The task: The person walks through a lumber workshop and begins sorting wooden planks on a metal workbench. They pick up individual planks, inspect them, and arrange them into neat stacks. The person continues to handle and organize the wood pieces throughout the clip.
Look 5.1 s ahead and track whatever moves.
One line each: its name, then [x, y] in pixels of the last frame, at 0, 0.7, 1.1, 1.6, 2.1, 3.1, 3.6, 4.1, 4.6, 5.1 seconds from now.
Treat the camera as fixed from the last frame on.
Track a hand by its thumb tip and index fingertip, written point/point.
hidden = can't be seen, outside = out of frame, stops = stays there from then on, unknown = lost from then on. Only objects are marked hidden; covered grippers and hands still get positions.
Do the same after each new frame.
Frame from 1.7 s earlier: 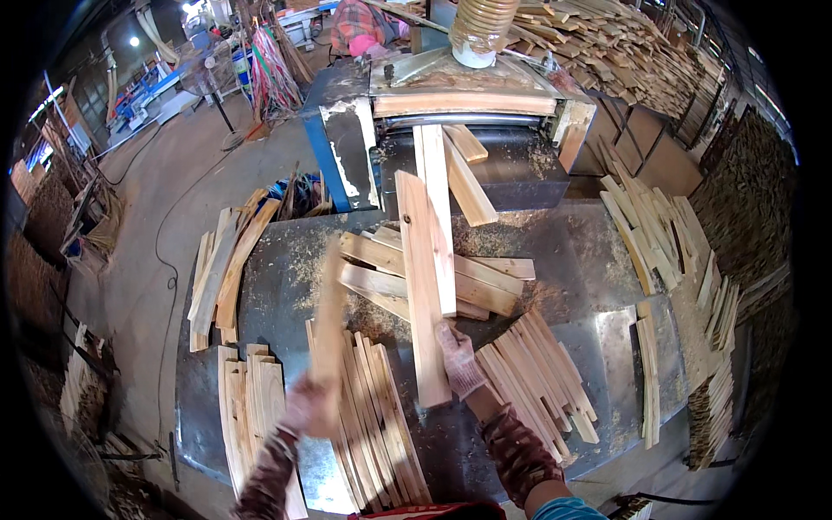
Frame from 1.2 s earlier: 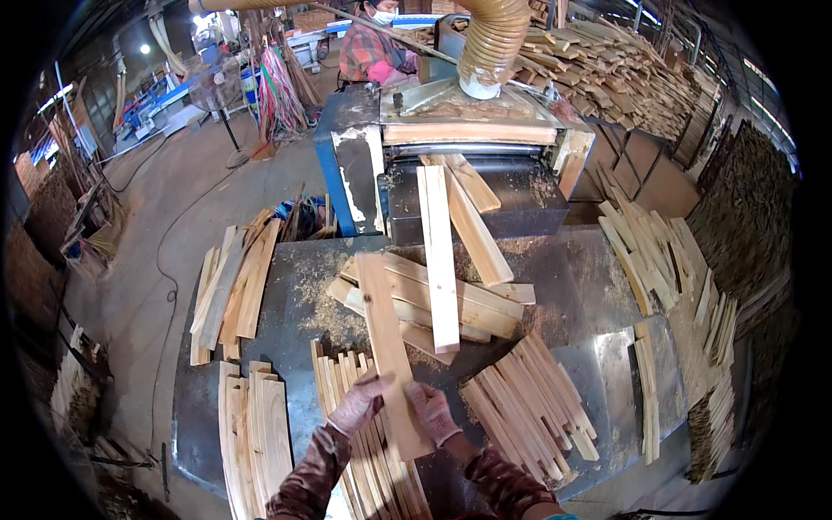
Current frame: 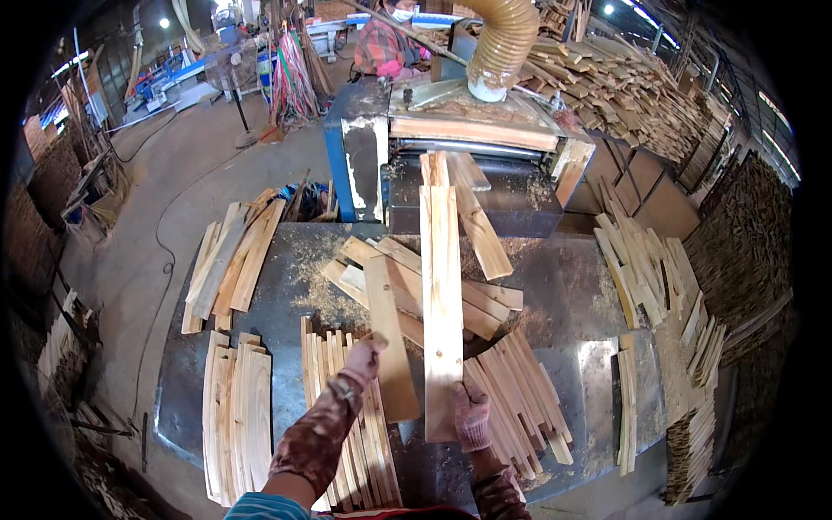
wide plank with dark knot: [390, 338] [267, 428] [271, 410] stops
long pale plank: [442, 312] [465, 394] [389, 379] [371, 332] [343, 348] hidden hidden hidden hidden hidden
pale plank with reddish grain: [480, 227] [480, 227] [480, 227] [454, 233] [417, 359] hidden hidden hidden hidden hidden
plank with rough bark edge: [435, 170] [435, 170] [435, 170] [435, 170] [435, 170] [435, 170] [435, 170] [435, 170] [397, 282] [309, 274]
long tan plank: [471, 172] [471, 172] [471, 172] [471, 172] [471, 172] [453, 235] [331, 332] [309, 408] [307, 399] hidden
long yellowish plank: hidden hidden hidden [466, 171] [466, 171] [466, 171] [466, 171] [466, 171] [466, 171] [489, 217]
left hand: [381, 342]/[383, 331] [267, 441]/[265, 438] [276, 414]/[258, 402] [364, 349]/[380, 351] [341, 361]/[356, 362] [309, 423]/[290, 411] [340, 373]/[342, 362] [313, 430]/[311, 433] [372, 366]/[365, 353] [320, 328]/[306, 306]
right hand: [454, 387]/[456, 377] [466, 428]/[431, 425] [408, 422]/[404, 423] [448, 323]/[487, 297] [416, 432]/[417, 412] [444, 336]/[471, 314] [404, 379]/[431, 347] [436, 337]/[441, 331] [406, 356]/[419, 338] [494, 278]/[515, 248]

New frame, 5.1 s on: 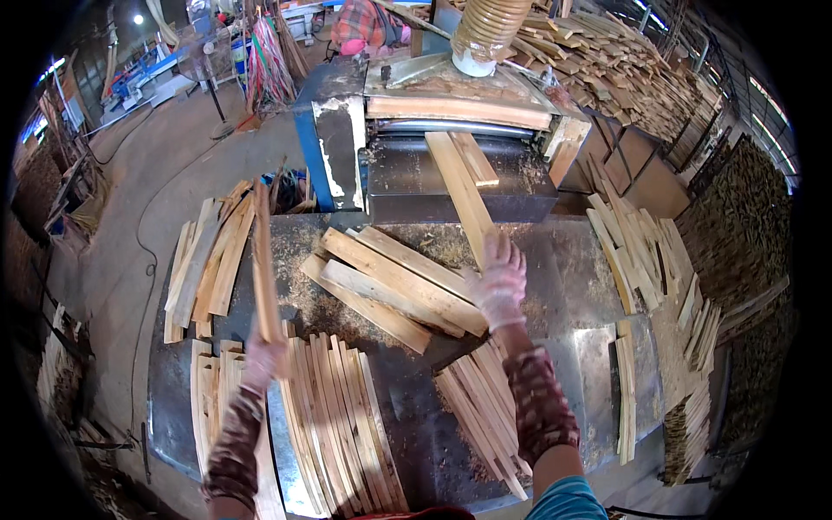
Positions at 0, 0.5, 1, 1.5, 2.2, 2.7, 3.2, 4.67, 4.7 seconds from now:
long yellowish plank: [464, 201] [356, 311] [265, 397] [280, 406] hidden hidden hidden hidden hidden
knotty tan plank: [474, 159] [474, 159] [470, 176] [473, 197] [443, 299] [404, 303] [387, 333] hidden hidden
brown-streaked plank: hidden hidden [481, 146] [481, 146] [481, 146] [481, 146] [464, 190] hidden hidden
left hand: [288, 335]/[270, 311] [388, 383]/[377, 359] [277, 439]/[272, 429] [259, 435]/[276, 441] [226, 433]/[235, 440] [402, 367]/[402, 353] [379, 388]/[389, 375] [256, 367]/[236, 345] [254, 361]/[234, 339]
right hand: [472, 265]/[494, 231] [363, 420]/[388, 380] [475, 226]/[496, 208] [482, 267]/[506, 244] [454, 360]/[450, 360] [408, 379]/[406, 373] [482, 255]/[504, 239] [408, 461]/[411, 444] [406, 461]/[410, 445]

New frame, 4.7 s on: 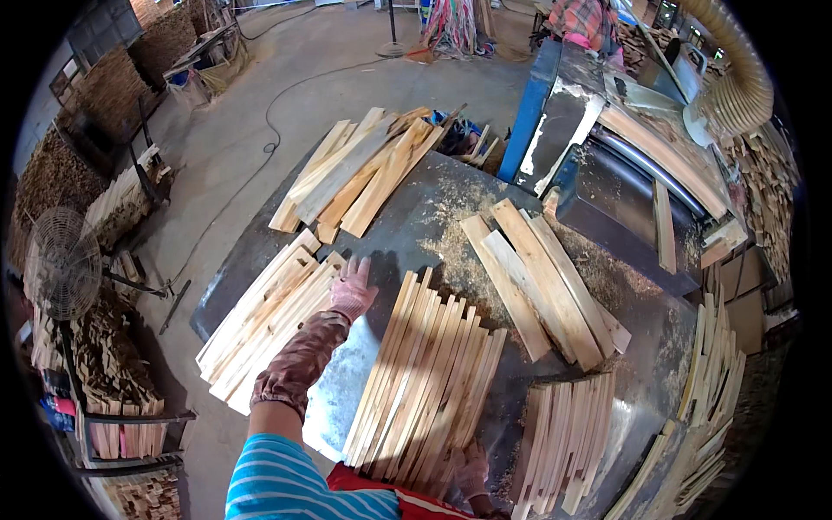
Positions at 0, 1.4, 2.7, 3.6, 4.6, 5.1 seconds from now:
slim pale plank: [664, 226] [664, 226] [655, 395] hidden hidden hidden
wide tan plank: hidden [643, 195] [643, 195] [643, 195] [386, 301] [315, 347]
yellowish wooden plank: [546, 282] [546, 282] [546, 282] [546, 282] [527, 279] [548, 297]
left hand: [373, 290]/[363, 259] [267, 292]/[261, 289] [401, 389]/[403, 371] [402, 402]/[412, 386] [345, 344]/[346, 333] [288, 376]/[276, 376]
right hand: [454, 450]/[466, 437] [544, 399]/[537, 394] [561, 437]/[577, 427] [647, 292]/[664, 291] [567, 362]/[591, 338] [586, 376]/[574, 366]

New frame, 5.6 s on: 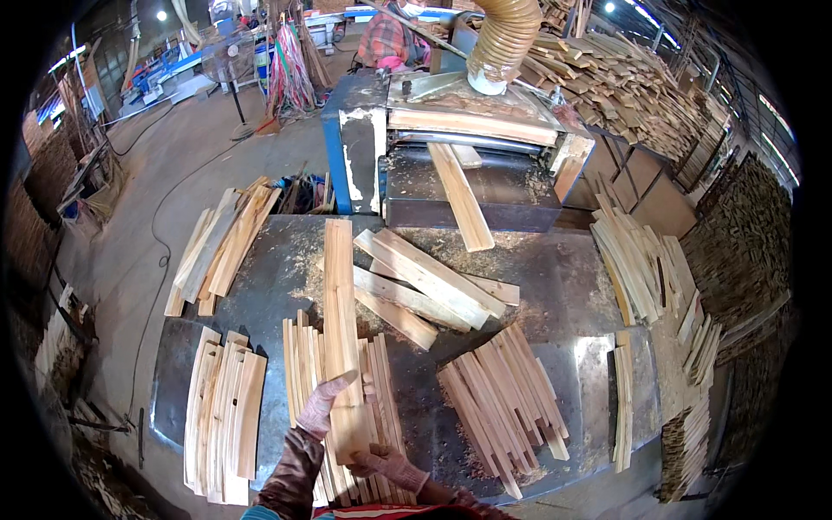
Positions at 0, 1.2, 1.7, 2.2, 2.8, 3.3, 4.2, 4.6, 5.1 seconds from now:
light wooden plank: [460, 195] [385, 343] [268, 397] [287, 410] [286, 417] hidden hidden hidden hidden
greyish white plank: [406, 298] [406, 298] [406, 298] [406, 296] [408, 332] [545, 347] hidden hidden hidden
wide pale plank: [465, 156] [465, 156] [465, 156] [465, 156] [465, 156] [465, 156] [312, 307] [251, 427] hidden
whitish wooden plank: hidden hidden [469, 164] [469, 164] [469, 164] [469, 164] [466, 218] [442, 330] [379, 348]
left hand: [350, 376]/[366, 376] [308, 403]/[306, 392] [278, 431]/[275, 422] [289, 427]/[276, 420] [421, 371]/[390, 334] [476, 356]/[454, 335] [337, 367]/[336, 355] [301, 457]/[296, 446] [308, 412]/[284, 391]
right hand: [362, 454]/[354, 452] [418, 419]/[389, 408] [424, 330]/[423, 306] [425, 319]/[430, 317] [451, 389]/[423, 385] [509, 424]/[528, 407] [479, 298]/[497, 262] [447, 421]/[463, 387] [422, 443]/[436, 404]

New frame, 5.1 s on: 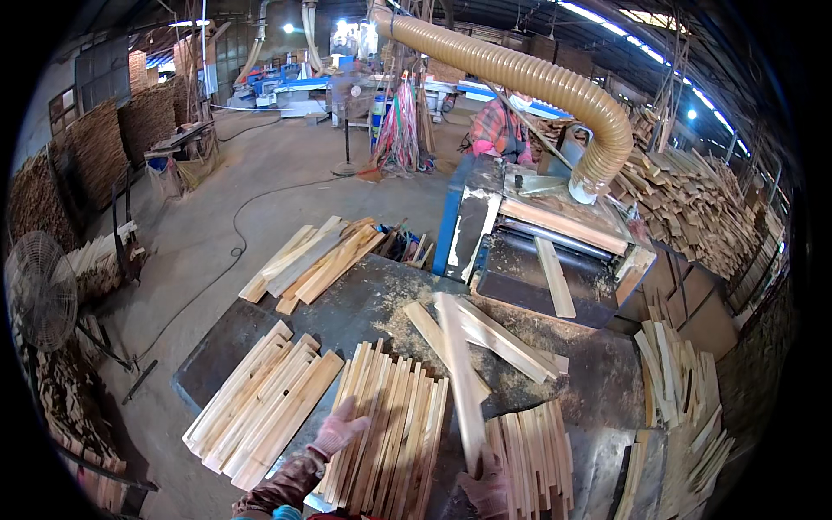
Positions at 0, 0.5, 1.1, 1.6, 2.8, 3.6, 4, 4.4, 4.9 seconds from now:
golden tan plank: [435, 341] [435, 341] [435, 341] [435, 341] [504, 392] [461, 362] [427, 351] [404, 379] [401, 369]
whitish wooden plank: [462, 383] [350, 328] [333, 267] stops
smooth pale plank: [555, 276] [555, 276] [553, 301] [416, 369] [303, 415] [296, 427] stops
orange-brown plank: hidden [576, 252] [576, 252] [576, 252] [576, 252] [571, 301] [566, 331] [413, 310] [372, 274]
left hand: [368, 423]/[350, 399] [341, 320]/[346, 322] [409, 379]/[410, 376] [417, 402]/[422, 400] [275, 442]/[256, 424] [442, 387]/[459, 387] [407, 373]/[431, 375] [403, 384]/[404, 390] [403, 382]/[404, 387]
right hand: [458, 477]/[482, 448] [529, 373]/[555, 358] [544, 367]/[562, 349] [450, 414]/[463, 399] [502, 454]/[510, 446] [547, 358]/[581, 339] [531, 405]/[559, 379] [419, 375]/[445, 351] [419, 432]/[413, 433]

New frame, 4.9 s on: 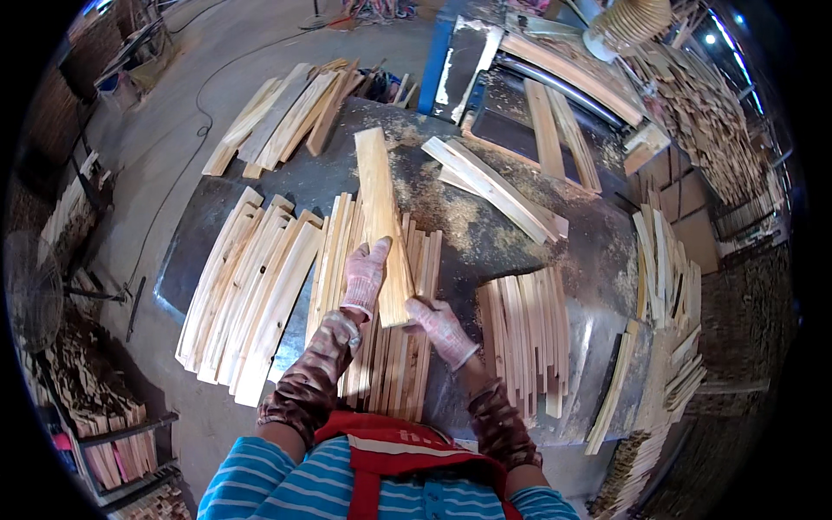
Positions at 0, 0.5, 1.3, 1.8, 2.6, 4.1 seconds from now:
golden tan plank: [382, 224] [384, 220] [340, 235] [313, 121] stops
broad tan plank: [545, 130] [545, 130] [545, 130] [545, 130] [458, 174] [279, 289]
long streaked plank: [575, 140] [575, 140] [575, 140] [568, 149] [548, 177] [627, 398]
left hand: [386, 239]/[388, 245] [396, 254]/[395, 258] [333, 223]/[343, 224] [507, 155]/[509, 163] [410, 225]/[413, 222] [260, 340]/[239, 332]
right hand: [410, 302]/[402, 301] [445, 313]/[425, 316] [531, 294]/[512, 288] [532, 231]/[530, 227] [500, 221]/[501, 215] [585, 411]/[583, 409]

